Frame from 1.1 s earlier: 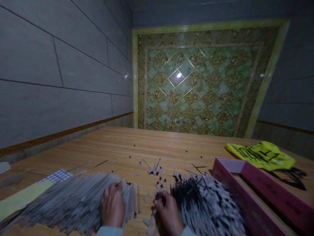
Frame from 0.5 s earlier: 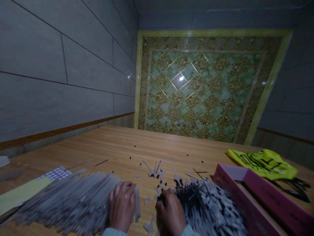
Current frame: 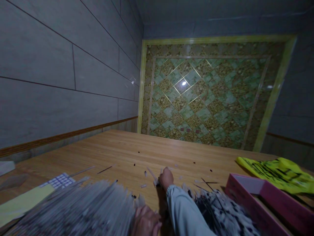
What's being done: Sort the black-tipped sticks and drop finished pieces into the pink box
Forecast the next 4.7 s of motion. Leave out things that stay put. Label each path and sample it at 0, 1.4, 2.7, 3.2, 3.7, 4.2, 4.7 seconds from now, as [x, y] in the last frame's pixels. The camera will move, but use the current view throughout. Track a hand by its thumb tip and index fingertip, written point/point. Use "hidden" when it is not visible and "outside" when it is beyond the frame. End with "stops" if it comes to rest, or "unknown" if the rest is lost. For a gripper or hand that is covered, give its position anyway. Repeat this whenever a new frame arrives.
translucent plastic tube: hidden hidden [154, 209] [160, 214] [157, 213] stops
left hand: [155, 224]/[161, 223] [156, 213]/[159, 212] [150, 206]/[152, 206] [162, 211]/[162, 209] [161, 211]/[160, 213] stops
right hand: [161, 173]/[163, 170] [172, 225]/[166, 235] [180, 225]/[168, 234] [176, 226]/outside [173, 234]/outside [173, 230]/outside [173, 233]/[170, 235]

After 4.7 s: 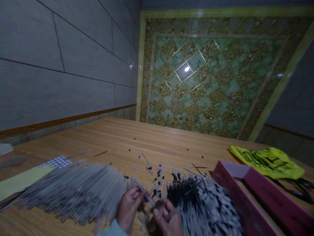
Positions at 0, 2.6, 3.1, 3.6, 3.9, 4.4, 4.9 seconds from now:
thin black stick: hidden hidden [148, 205] [134, 187] [146, 206] hidden hidden
translucent plastic tube: [172, 214] hidden [167, 217] [167, 214] [171, 212] [190, 199] [195, 197]
left hand: [147, 189]/[148, 192] [107, 184]/[108, 177] [143, 188]/[143, 199] [138, 189]/[139, 191] [148, 194]/[146, 204] [150, 198]/[152, 204] [137, 199]/[139, 204]

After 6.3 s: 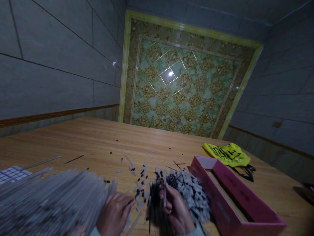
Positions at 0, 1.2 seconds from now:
translucent plastic tube: [165, 190] [124, 187]
left hand: [133, 203]/[136, 201] [130, 194]/[130, 191]
right hand: [166, 183]/[160, 189] [152, 196]/[143, 203]

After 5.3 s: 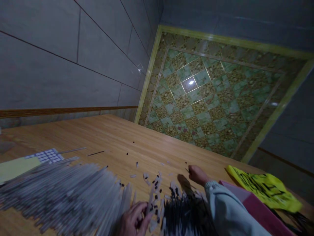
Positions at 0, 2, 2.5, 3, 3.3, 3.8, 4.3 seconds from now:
bunch of small black and clear caps: [156, 193] hidden hidden hidden [153, 213] [154, 222] [158, 215]

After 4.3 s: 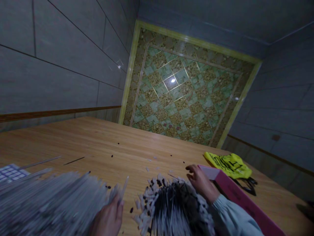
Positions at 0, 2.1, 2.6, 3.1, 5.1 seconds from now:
pink cardboard box: [233, 195] [124, 149] [138, 159] [140, 163] [143, 167]
translucent plastic tube: [124, 189] hidden hidden [125, 191] [133, 201]
right hand: [189, 175]/[186, 170] [130, 155]/[131, 152] [144, 166]/[145, 163] [145, 172]/[148, 170] unknown

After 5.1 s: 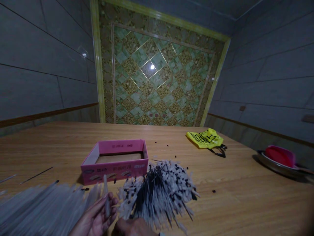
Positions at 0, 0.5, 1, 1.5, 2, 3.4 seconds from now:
translucent plastic tube: [106, 195] [106, 196] [106, 197] [106, 198] [111, 200] [116, 209]

